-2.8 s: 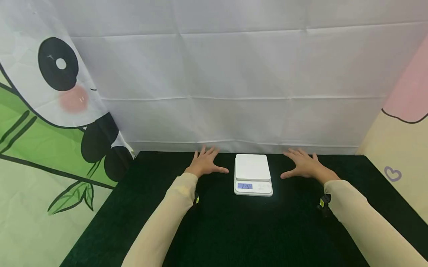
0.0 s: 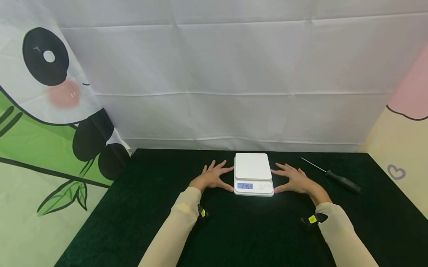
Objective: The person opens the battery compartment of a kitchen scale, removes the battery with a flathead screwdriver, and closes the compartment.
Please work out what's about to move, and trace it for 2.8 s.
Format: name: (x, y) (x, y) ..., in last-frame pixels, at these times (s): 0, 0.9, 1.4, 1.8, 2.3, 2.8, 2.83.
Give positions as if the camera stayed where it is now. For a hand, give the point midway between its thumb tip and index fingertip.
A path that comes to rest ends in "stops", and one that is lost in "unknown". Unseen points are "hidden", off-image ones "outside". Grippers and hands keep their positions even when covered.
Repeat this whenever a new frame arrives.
white digital kitchen scale: (253, 174) (254, 173) (256, 169) (258, 167) (258, 164) (258, 159) (258, 159)
right hand: (266, 179) (268, 177) (271, 173) (272, 170) (274, 167) (272, 159) (272, 159)

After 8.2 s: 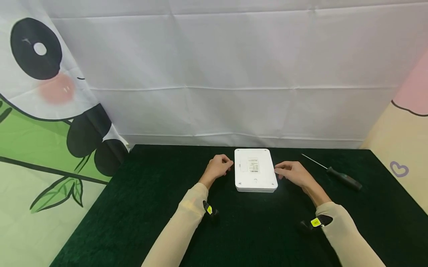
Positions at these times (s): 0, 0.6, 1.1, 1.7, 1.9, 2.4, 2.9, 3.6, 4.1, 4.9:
left hand: (226, 163) (229, 149) (230, 150) (227, 153) (226, 154) (223, 157) (221, 163) (221, 171) (220, 168) (224, 163)
right hand: (268, 168) (265, 181) (265, 181) (268, 181) (270, 180) (274, 177) (275, 173) (276, 168) (276, 169) (272, 180)

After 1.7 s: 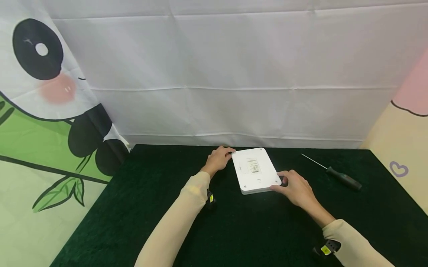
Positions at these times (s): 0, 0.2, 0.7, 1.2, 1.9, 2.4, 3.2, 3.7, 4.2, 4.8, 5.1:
left hand: (227, 153) (226, 154) (223, 157) (221, 162) (221, 171) (220, 167) (224, 162) (223, 165) (221, 168) (226, 169) (229, 172)
right hand: (268, 180) (270, 180) (274, 177) (275, 173) (276, 168) (276, 168) (272, 179) (273, 175) (272, 173) (268, 170) (258, 170)

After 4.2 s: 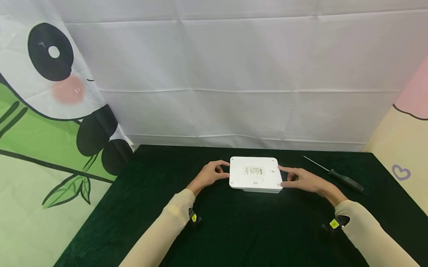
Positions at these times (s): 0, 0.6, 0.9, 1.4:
left hand: (224, 169) (229, 170) (232, 173) (232, 174)
right hand: (274, 175) (270, 172) (260, 172) (254, 174)

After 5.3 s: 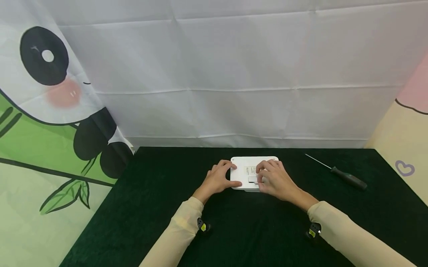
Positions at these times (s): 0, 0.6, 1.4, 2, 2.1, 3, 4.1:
small white battery cover: (255, 179) (269, 177) (308, 179) (311, 181) stops
right hand: (252, 183) (264, 179) (305, 184) (308, 187) (309, 186) (332, 174) (327, 169)

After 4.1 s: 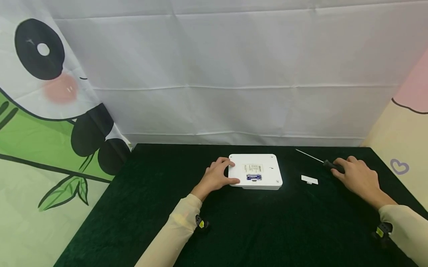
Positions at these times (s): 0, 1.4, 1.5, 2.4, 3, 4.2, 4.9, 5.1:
dark-handled flathead screwdriver: (331, 165) (289, 160) (287, 159) (276, 154) (283, 150) (298, 160) stops
right hand: (325, 167) (288, 156) (287, 155) (279, 152) (281, 149) (293, 162) (294, 165) (294, 165)

